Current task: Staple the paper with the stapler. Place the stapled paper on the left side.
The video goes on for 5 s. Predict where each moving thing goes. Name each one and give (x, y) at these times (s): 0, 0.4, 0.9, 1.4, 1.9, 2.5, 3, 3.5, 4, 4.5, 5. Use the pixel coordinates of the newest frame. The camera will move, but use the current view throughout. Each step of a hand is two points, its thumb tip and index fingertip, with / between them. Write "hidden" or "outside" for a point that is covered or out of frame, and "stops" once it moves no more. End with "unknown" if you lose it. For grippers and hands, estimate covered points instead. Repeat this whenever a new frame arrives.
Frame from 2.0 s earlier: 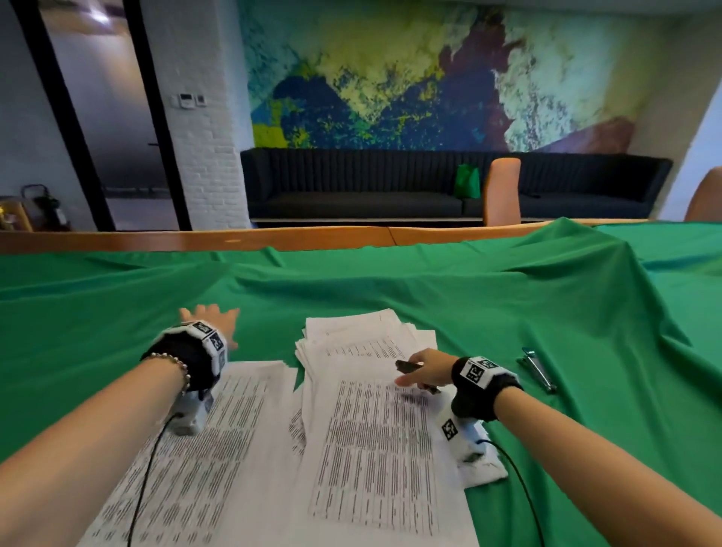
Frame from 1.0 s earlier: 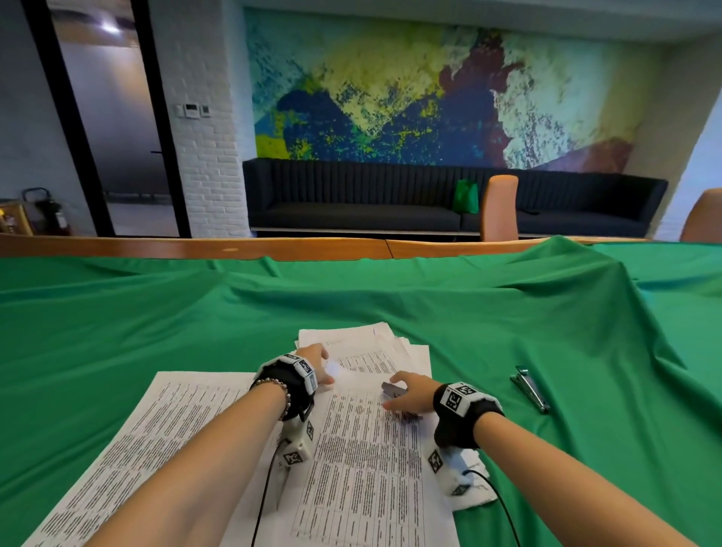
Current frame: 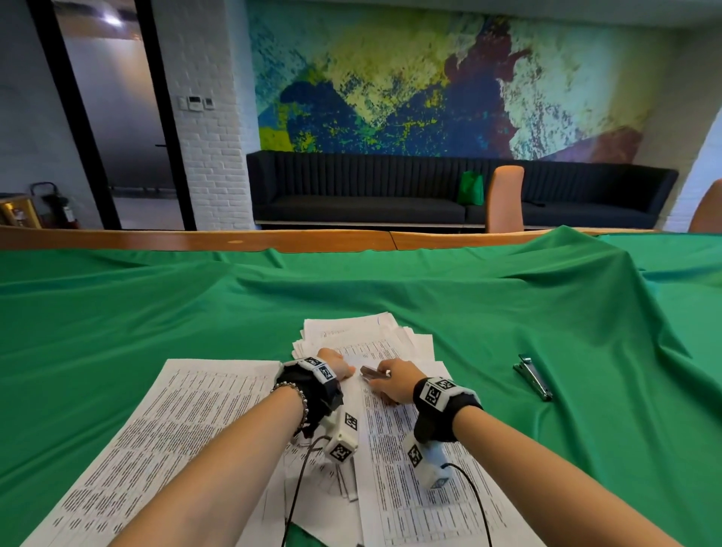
small gray stapler: (375, 374) (374, 382) (368, 382) (366, 382) (361, 380) (360, 377) (396, 361) (474, 374) (509, 393) (487, 376) (449, 376)
set of printed sheets: (426, 457) (426, 458) (424, 453) (427, 457) (428, 452) (427, 455) (437, 457) (432, 461) (427, 456) (429, 457) (331, 400)
left hand: (352, 372)/(341, 370) (354, 384)/(336, 375) (368, 394)/(340, 370) (369, 402)/(338, 392) (349, 405)/(335, 392) (332, 402)/(333, 383) (370, 404)/(335, 383) (364, 395)/(341, 366) (358, 359)/(347, 362) (367, 398)/(346, 396) (280, 342)/(273, 337)
right hand: (367, 378)/(376, 381) (365, 379)/(378, 386) (362, 377)/(377, 388) (365, 378)/(376, 382) (363, 378)/(371, 383) (359, 380)/(365, 384) (390, 362)/(396, 368) (465, 368)/(473, 388) (493, 378)/(505, 396) (471, 360)/(485, 381) (435, 363)/(449, 383)

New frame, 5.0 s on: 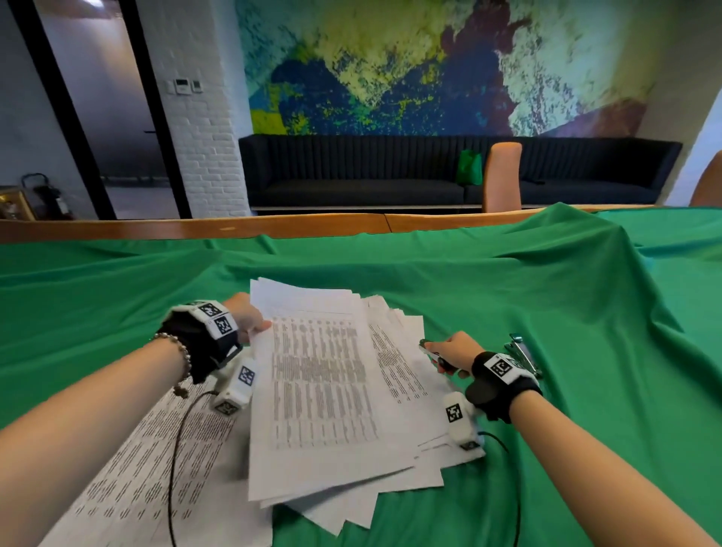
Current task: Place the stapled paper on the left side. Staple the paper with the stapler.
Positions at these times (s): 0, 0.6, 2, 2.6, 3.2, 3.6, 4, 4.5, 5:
small gray stapler: (437, 356) (384, 347) (382, 337) (368, 357) (363, 356) (360, 358) (356, 356) (357, 356) (368, 349)
set of printed sheets: (322, 383) (200, 430) stops
set of printed sheets: (397, 367) (397, 367) (368, 317) (379, 351) (370, 352) (371, 358) (367, 362) (364, 361) (365, 369)
left hand: (267, 328)/(260, 323) (181, 330)/(168, 313) (337, 339)/(332, 329) (360, 379)/(341, 359) (363, 384)/(338, 360) (364, 383)/(340, 359) (362, 383)/(339, 360) (355, 384)/(339, 360) (362, 383)/(338, 353)
right hand: (423, 344)/(437, 364) (376, 343)/(389, 358) (375, 342)/(384, 349) (365, 355)/(372, 358) (358, 355)/(366, 361) (358, 358)/(365, 366) (355, 356)/(361, 364) (355, 359)/(361, 362) (367, 348)/(369, 354)

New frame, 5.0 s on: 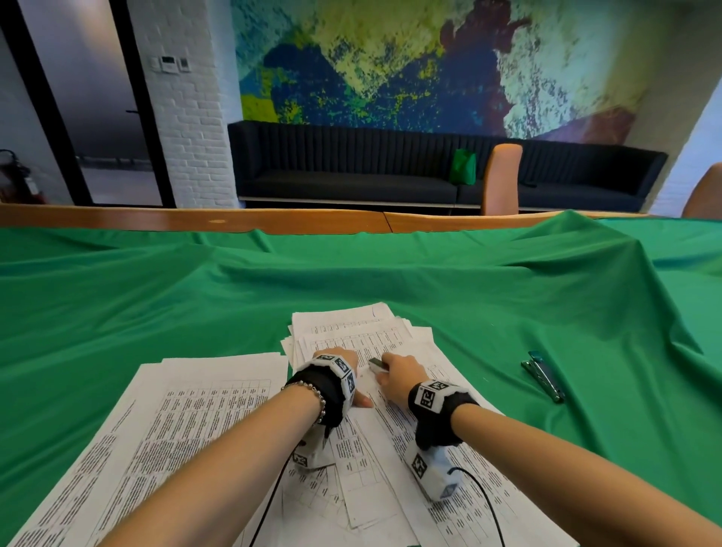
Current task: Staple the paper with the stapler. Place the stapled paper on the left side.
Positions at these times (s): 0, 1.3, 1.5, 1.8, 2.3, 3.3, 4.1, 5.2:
small gray stapler: (379, 365) (377, 382) (372, 382) (373, 381) (365, 382) (374, 369) (464, 382) (528, 397)
set of printed sheets: (442, 449) (446, 446) (444, 445) (444, 443) (446, 443) (445, 443) (438, 439) (490, 394)
left hand: (373, 404)/(345, 368) (368, 409)/(330, 376) (363, 406)/(329, 383) (364, 406)/(330, 385) (346, 410)/(332, 387) (350, 407)/(331, 382) (368, 398)/(351, 377) (448, 324)/(449, 330)
right hand: (378, 365)/(380, 370) (369, 383)/(378, 386) (366, 383)/(374, 389) (365, 383)/(373, 385) (360, 381)/(373, 391) (372, 372)/(376, 382) (441, 405)/(464, 382) (513, 403)/(527, 393)

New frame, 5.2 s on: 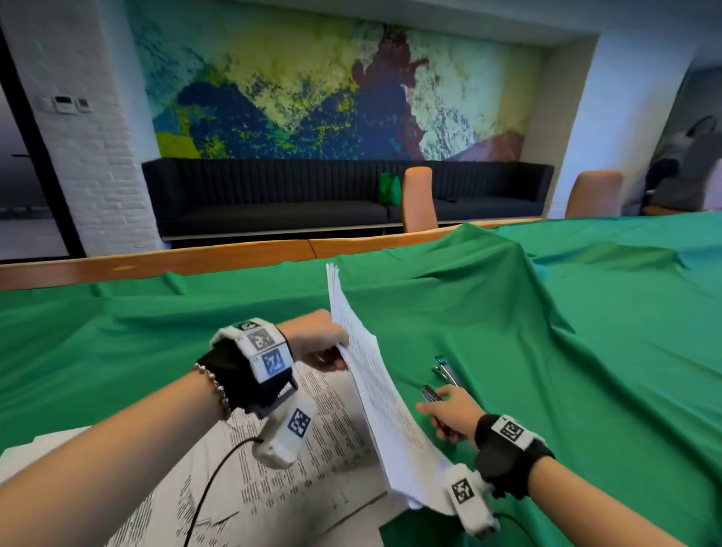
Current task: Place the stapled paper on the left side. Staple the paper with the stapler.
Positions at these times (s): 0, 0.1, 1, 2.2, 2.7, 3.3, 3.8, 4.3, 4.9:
small gray stapler: (434, 400) (436, 397) (331, 380) (316, 395) (316, 394) (293, 403) (292, 428) (288, 428) (285, 431)
set of printed sheets: (384, 406) (377, 398) (107, 490) (25, 542) stops
set of printed sheets: (305, 445) (305, 445) (305, 445) (286, 439) (286, 439) (330, 485) (350, 497) stops
left hand: (341, 345)/(344, 351) (332, 336)/(337, 345) (58, 436)/(46, 455) (221, 404)/(219, 409) (231, 382)/(221, 397) (253, 443)/(243, 409) (263, 433)/(260, 444) (266, 433)/(256, 443) (275, 454)/(241, 444)
right hand: (421, 410)/(435, 397) (424, 405)/(437, 399) (320, 393)/(331, 395) (298, 419)/(316, 408) (295, 420)/(315, 407) (290, 411)/(296, 412) (286, 435)/(294, 435) (285, 431)/(293, 437) (280, 426)/(294, 434)

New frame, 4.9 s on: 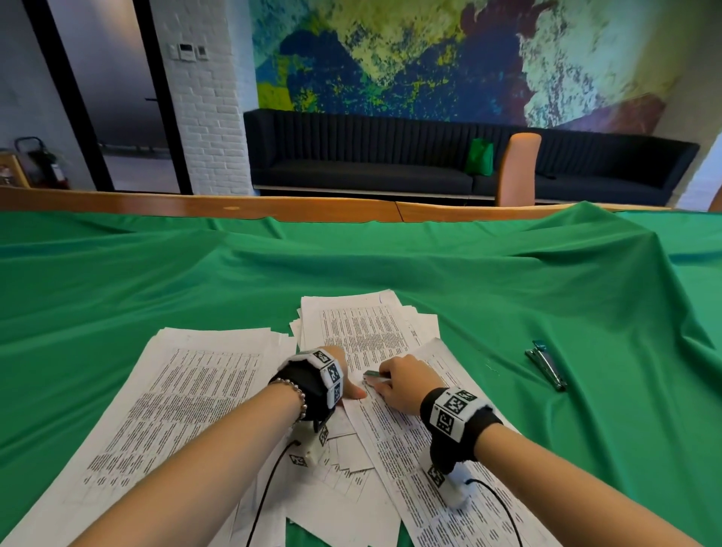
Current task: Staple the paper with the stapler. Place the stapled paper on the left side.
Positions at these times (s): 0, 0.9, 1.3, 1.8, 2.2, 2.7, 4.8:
small gray stapler: (377, 378) (381, 367) (399, 362) (402, 374) (406, 376) (517, 369) (409, 359)
set of printed sheets: (442, 449) (448, 447) (452, 446) (448, 448) (446, 450) (449, 442) (188, 408)
set of printed sheets: (361, 333) (361, 333) (361, 333) (361, 333) (361, 333) (361, 333) (362, 359)
left hand: (365, 396)/(336, 380) (359, 397)/(331, 378) (366, 393)/(350, 364) (370, 398)/(340, 379) (367, 397)/(344, 381) (371, 389)/(343, 382) (311, 340)/(306, 342)
right hand: (373, 373)/(384, 382) (380, 370)/(385, 375) (392, 366)/(400, 373) (384, 399)/(383, 355) (378, 384)/(388, 366) (492, 343)/(510, 377) (389, 384)/(412, 340)

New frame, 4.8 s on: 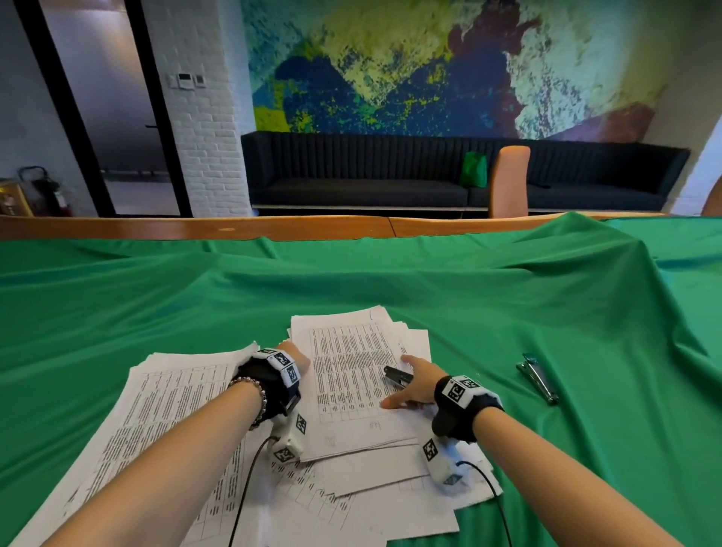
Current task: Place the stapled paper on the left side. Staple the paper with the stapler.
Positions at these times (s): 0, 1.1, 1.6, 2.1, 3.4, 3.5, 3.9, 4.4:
small gray stapler: (398, 377) (388, 392) (389, 381) (378, 385) (359, 382) stops
set of printed sheets: (352, 378) (406, 455) (408, 447) (416, 454) (425, 455) stops
left hand: (301, 361)/(296, 363) (337, 371)/(320, 383) (329, 367)/(331, 362) (350, 386)/(335, 375) (368, 415)/(333, 376) stops
right hand: (378, 404)/(402, 357) (374, 415)/(383, 368) (377, 390)/(384, 369) (372, 388)/(380, 390) (359, 382)/(367, 388) (354, 381)/(365, 387) stops

